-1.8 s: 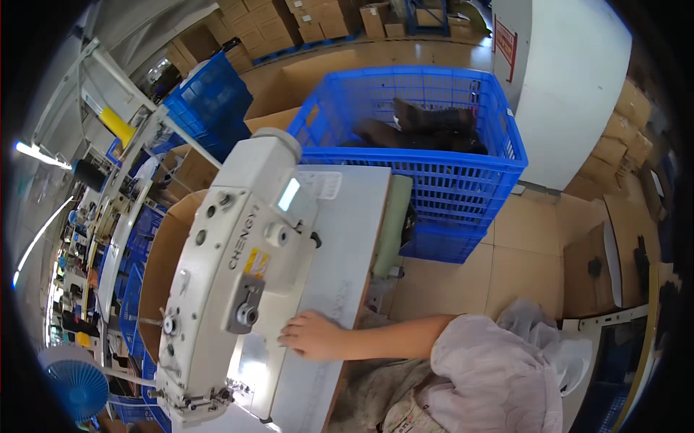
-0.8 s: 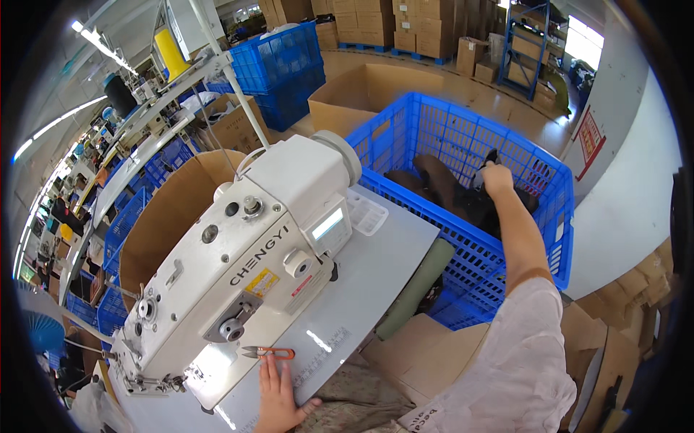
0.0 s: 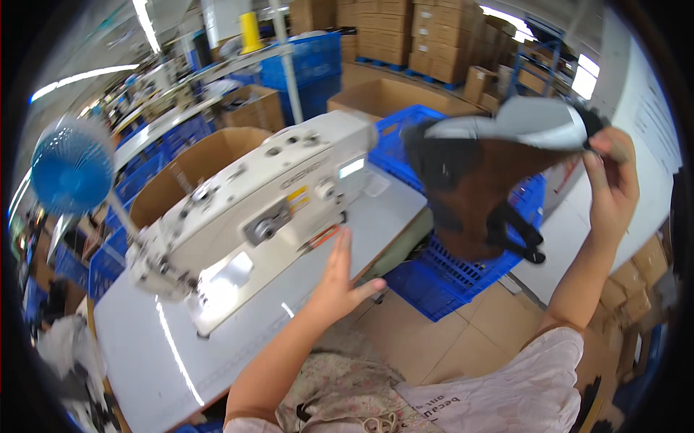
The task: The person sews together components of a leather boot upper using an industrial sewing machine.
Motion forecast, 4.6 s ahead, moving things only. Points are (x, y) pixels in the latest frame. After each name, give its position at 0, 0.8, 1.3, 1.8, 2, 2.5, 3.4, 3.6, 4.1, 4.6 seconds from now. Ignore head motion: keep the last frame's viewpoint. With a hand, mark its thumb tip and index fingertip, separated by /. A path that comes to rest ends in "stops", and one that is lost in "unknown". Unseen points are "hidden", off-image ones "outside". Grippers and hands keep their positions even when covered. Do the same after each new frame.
brown and black leather boot upper: (483, 173) (289, 381) (284, 391) (285, 375) (281, 370) (269, 368) (260, 376) (253, 376) (250, 378) (249, 381)
left hand: (382, 283)/(345, 231) outside/(243, 400) (254, 415)/(255, 384) (221, 391)/(221, 385) (224, 379)/(228, 374) (202, 298)/(200, 302) (206, 300)/(201, 290) (206, 301)/(202, 295) stops
right hand: (586, 155)/(594, 145) (330, 399)/(320, 387) (326, 407)/(323, 405) (321, 390)/(318, 385) (309, 385)/(305, 381) (297, 378)/(295, 374) (270, 377)/(268, 357) (264, 382)/(260, 362) (256, 382)/(254, 363) (251, 384)/(250, 367)

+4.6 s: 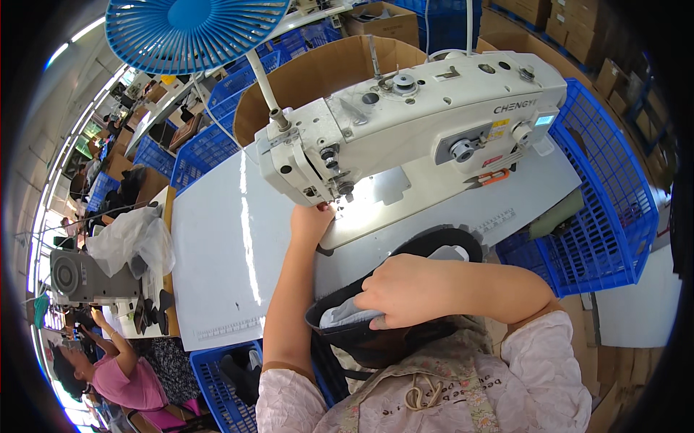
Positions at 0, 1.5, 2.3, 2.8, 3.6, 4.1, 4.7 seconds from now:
left hand: (328, 209)/(326, 202) (336, 201)/(331, 207) (336, 201)/(334, 205) (337, 203)/(329, 198) (332, 208)/(326, 208) (339, 221)/(339, 218) (339, 219)/(334, 217)
right hand: (380, 327)/(384, 306) (316, 174)/(313, 171) (342, 185)/(340, 174) (330, 209)/(322, 197) (336, 236)/(329, 226) (373, 225)/(356, 214) (358, 226)/(348, 215)

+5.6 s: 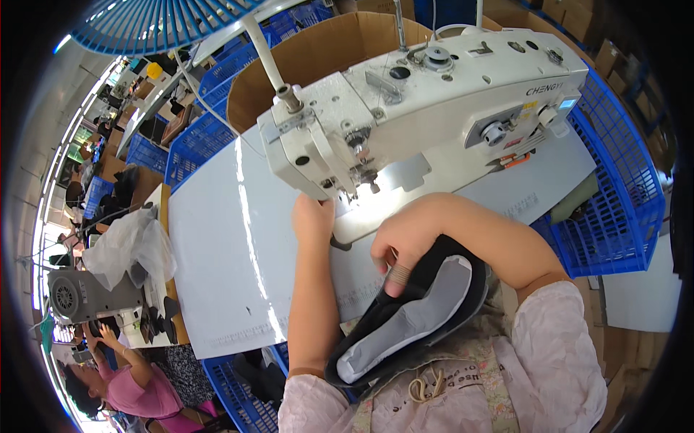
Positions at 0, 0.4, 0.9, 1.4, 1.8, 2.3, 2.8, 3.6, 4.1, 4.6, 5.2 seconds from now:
brown and black leather boot upper: (410, 314) (415, 318) (441, 331) (385, 322) (382, 310) (380, 306) (364, 296) (367, 293) (376, 287) (377, 283) (376, 280)
left hand: (327, 197)/(319, 195) (376, 260)/(379, 260) (385, 314)/(403, 293) (337, 237)/(354, 242) (345, 231)/(376, 229) (291, 318)/(325, 278) (305, 286)/(315, 284) (313, 281)/(302, 277) (383, 299)/(360, 240) (383, 294)/(362, 244) (383, 292)/(359, 244)
right hand: (389, 285)/(392, 261) (419, 277)/(420, 267) (437, 285)/(441, 268) (409, 323)/(386, 277) (383, 314)/(387, 248) (363, 289)/(382, 231) (396, 264)/(361, 241) (407, 253)/(393, 248) (403, 250)/(398, 247) (407, 250)/(391, 242) (416, 254)/(383, 233)

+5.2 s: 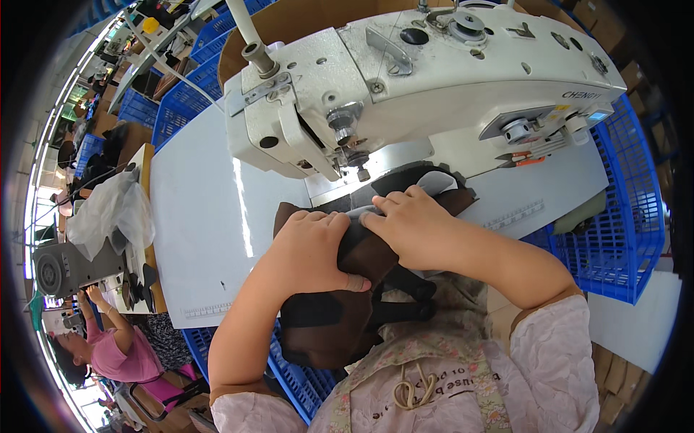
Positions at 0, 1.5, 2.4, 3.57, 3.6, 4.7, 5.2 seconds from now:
brown and black leather boot upper: (358, 271) (353, 265) (351, 264) (351, 266) (350, 266) (348, 265) (351, 256)
left hand: (363, 286)/(342, 229) (366, 249)/(332, 209) (369, 247)/(331, 208) (366, 247)/(332, 206) (366, 246)/(332, 207) (372, 247)/(341, 205) (358, 294)/(321, 220)
right hand: (405, 245)/(372, 217) (396, 202)/(381, 193) (396, 200)/(381, 189) (398, 200)/(380, 189) (399, 200)/(379, 189) (398, 202)/(375, 196) (402, 200)/(368, 196)

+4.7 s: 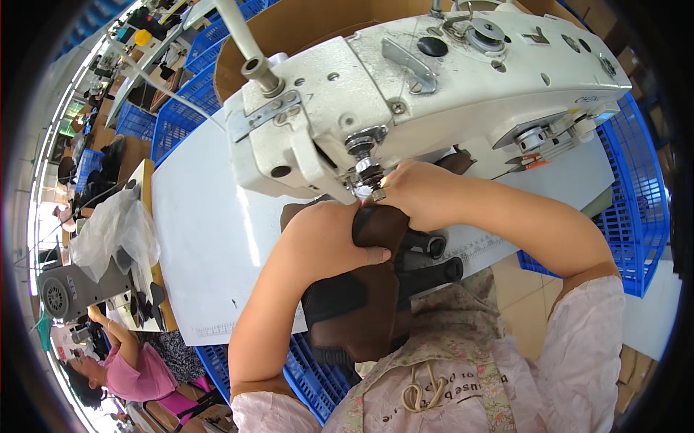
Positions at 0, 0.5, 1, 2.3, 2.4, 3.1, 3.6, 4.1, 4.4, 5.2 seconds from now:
brown and black leather boot upper: (363, 279) (366, 271) (363, 264) (361, 259) (363, 260) (366, 319) (360, 327) (390, 344) (396, 349) (271, 338)
orange thread snips: (527, 163) (527, 163) (527, 163) (527, 163) (527, 163) (527, 163) (527, 163) (523, 165) (522, 165) (440, 302)
left hand: (387, 262)/(352, 219) (375, 310)/(335, 238) (367, 296)/(335, 227) (370, 288)/(331, 218) (371, 292)/(331, 222) (314, 338)/(304, 304) (315, 346)/(302, 307) (320, 385)/(306, 337) (326, 392)/(312, 345) unknown
right hand: (410, 213)/(386, 207) (415, 211)/(379, 208) (419, 202)/(410, 199) (411, 196)/(406, 188) (412, 195)/(400, 184) (403, 316)/(377, 296) (410, 326)/(383, 310) (541, 174)/(536, 153) (533, 177)/(533, 163) (447, 310)/(436, 309)

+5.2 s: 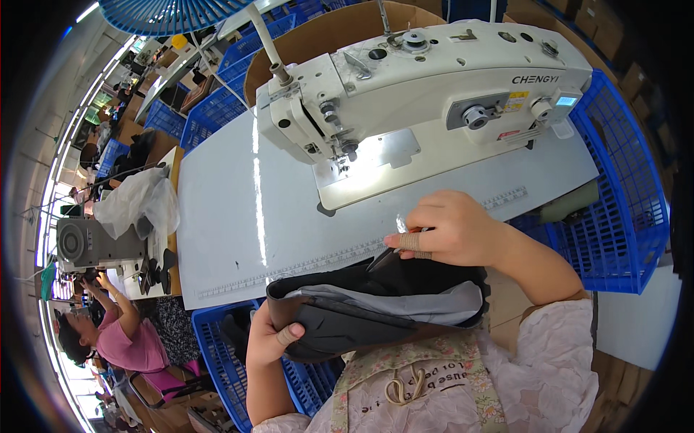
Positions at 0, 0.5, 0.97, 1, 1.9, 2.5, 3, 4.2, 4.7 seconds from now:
brown and black leather boot upper: (261, 283) (216, 273) (224, 48) (253, 48) hidden hidden hidden hidden hidden
brown and black leather boot upper: hidden hidden (613, 161) (613, 161) (613, 161) (611, 141) (636, 207) (429, 298) (391, 295)
orange thread snips: (399, 245) (457, 158) (432, 145) (442, 150) (466, 150) stops
right hand: (407, 255)/(393, 246) (456, 166)/(457, 154) (445, 160)/(443, 146) (444, 159)/(442, 145) (588, 197)/(582, 210) (618, 159)/(629, 157) (618, 276)/(646, 262) (437, 337)/(464, 280) (386, 296)/(387, 225)

